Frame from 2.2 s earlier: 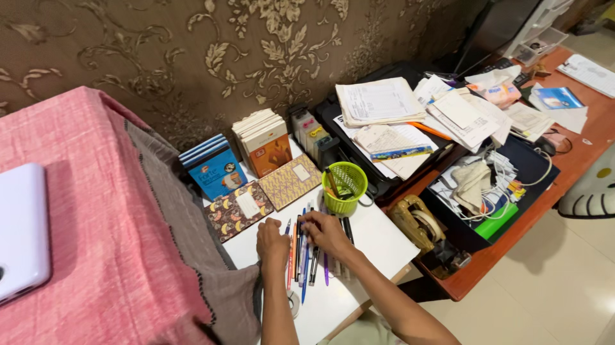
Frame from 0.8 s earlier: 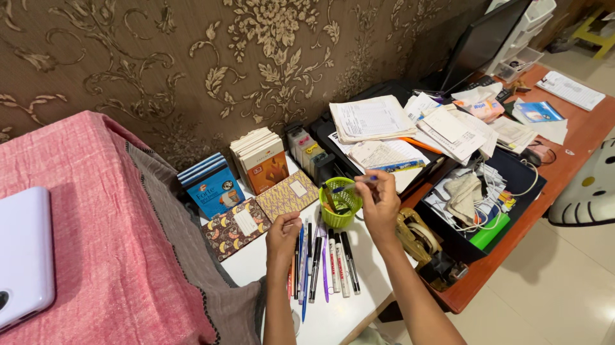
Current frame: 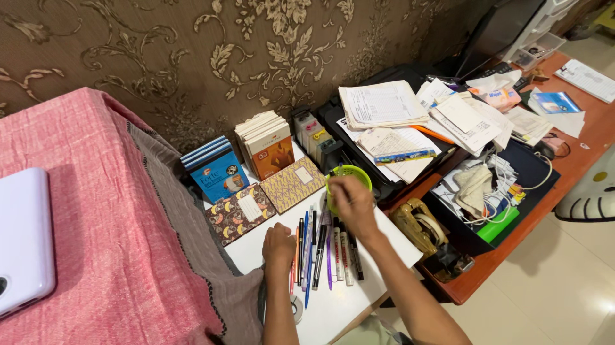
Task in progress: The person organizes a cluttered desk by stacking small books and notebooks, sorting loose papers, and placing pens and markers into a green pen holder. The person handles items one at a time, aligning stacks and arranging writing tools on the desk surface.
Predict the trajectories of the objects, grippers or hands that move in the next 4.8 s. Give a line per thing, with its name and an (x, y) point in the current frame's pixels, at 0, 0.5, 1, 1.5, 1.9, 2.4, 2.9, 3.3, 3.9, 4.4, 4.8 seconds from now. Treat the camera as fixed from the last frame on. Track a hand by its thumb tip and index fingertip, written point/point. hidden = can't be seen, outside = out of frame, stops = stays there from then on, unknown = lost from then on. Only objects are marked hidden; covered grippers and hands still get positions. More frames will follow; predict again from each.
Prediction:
red pencil: (292, 274) (292, 274) (292, 274) (316, 247) (318, 236) (324, 216) (364, 172) (359, 175) (352, 180) (346, 184) (346, 185)
orange pen: (296, 251) (296, 251) (304, 245) (306, 225) (310, 216) (301, 228) (299, 215) (299, 215) (299, 215) (299, 215) (305, 200)
black pen: (300, 253) (300, 253) (300, 253) (300, 253) (300, 253) (288, 250) (279, 248) (284, 234) (296, 229) (294, 229) (296, 239)
left hand: (293, 237)/(287, 233) (301, 239)/(292, 235) (307, 237)/(302, 228) (300, 216)/(295, 202) (300, 205)/(295, 195) (294, 208)/(295, 203) (273, 231)/(260, 225) (294, 233)/(279, 229) (296, 235)/(293, 229) (298, 232)/(293, 228) (302, 224)/(298, 218)
right hand: (333, 187)/(328, 183) (312, 243)/(307, 240) (314, 238)/(309, 236) (318, 239)/(310, 223) (314, 233)/(305, 215) (316, 219)/(310, 214) (358, 174)/(362, 172) (348, 177)/(351, 162) (352, 176)/(351, 163) (343, 185)/(340, 175) (309, 205)/(307, 196)

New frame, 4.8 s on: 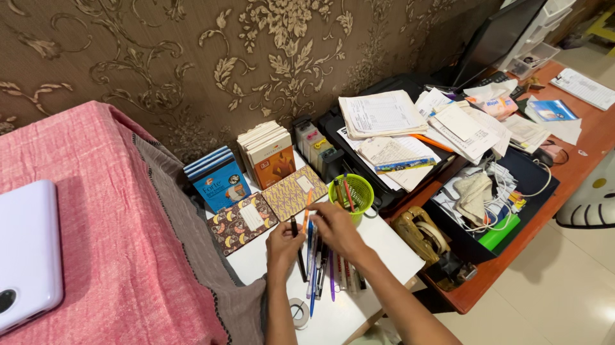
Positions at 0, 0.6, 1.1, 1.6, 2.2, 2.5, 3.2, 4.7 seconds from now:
orange pen: (307, 211) (305, 209) (287, 208) (258, 205) (287, 198) (300, 197) (308, 186) (341, 199)
black pen: (299, 250) (296, 271) (295, 271) (300, 262) (358, 199) (358, 205) (342, 184) (342, 184)
left hand: (304, 235)/(300, 228) (303, 233)/(299, 226) (292, 226)/(291, 220) (274, 215)/(277, 215) (298, 214)/(298, 213) (309, 213)/(309, 211) (315, 209)/(316, 205) (338, 202)/(329, 183)
right hand: (311, 216)/(309, 207) (298, 221)/(301, 219) (291, 256)/(300, 251) (298, 249)/(299, 245) (371, 204)/(366, 195) (375, 197)/(373, 194) (326, 214)/(307, 202) (345, 197)/(353, 181)

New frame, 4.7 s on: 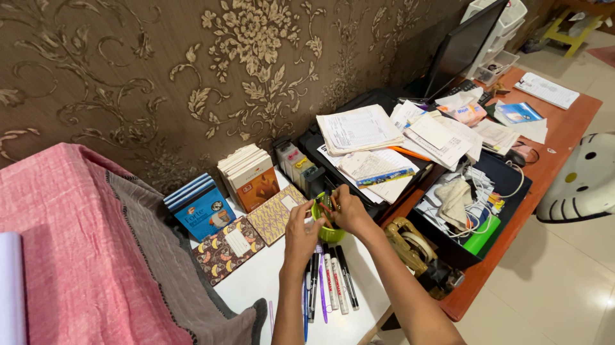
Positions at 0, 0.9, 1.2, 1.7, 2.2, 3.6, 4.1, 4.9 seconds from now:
white and grey pen: (304, 252) (304, 252) (304, 252) (304, 252) (304, 252) (290, 243) (300, 245) (352, 211)
blue ballpoint pen: hidden hidden hidden (298, 253) (300, 259) (294, 286) (294, 286) (300, 266)
left hand: (323, 218)/(313, 200) (318, 213)/(314, 199) (305, 217)/(306, 208) (304, 253)/(291, 246) (306, 257)/(293, 251) (291, 247)/(289, 239) (287, 240)/(281, 230) (302, 264)/(290, 254)
right hand: (330, 211)/(337, 194) (323, 211)/(329, 200) (329, 211)/(332, 193) (318, 218)/(314, 217) (316, 259)/(314, 255) (306, 269)/(302, 259) (307, 260)/(301, 251) (373, 205)/(369, 199)

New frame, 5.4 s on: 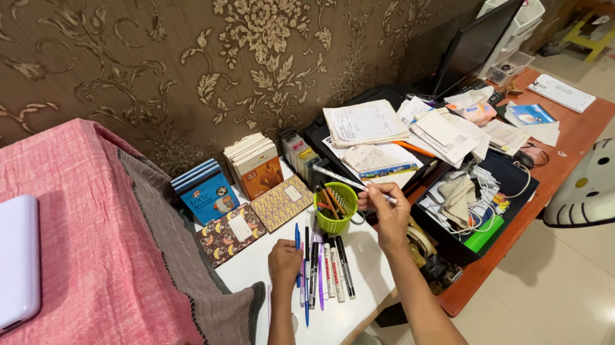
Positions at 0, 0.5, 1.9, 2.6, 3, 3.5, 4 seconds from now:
white and grey pen: (354, 184) (355, 176) (340, 206) (321, 191) stops
left hand: (300, 251)/(293, 245) (293, 241)/(291, 236) (294, 239)/(292, 236) (290, 240)/(289, 236) (290, 239)/(289, 237) (282, 240)/(292, 242) (273, 236)/(292, 240)
right hand: (372, 189)/(370, 189) (344, 195)/(345, 193) (347, 232)/(349, 212) (331, 207)/(332, 195) (302, 265)/(302, 260) (295, 270)/(295, 264) (302, 263)/(301, 251)

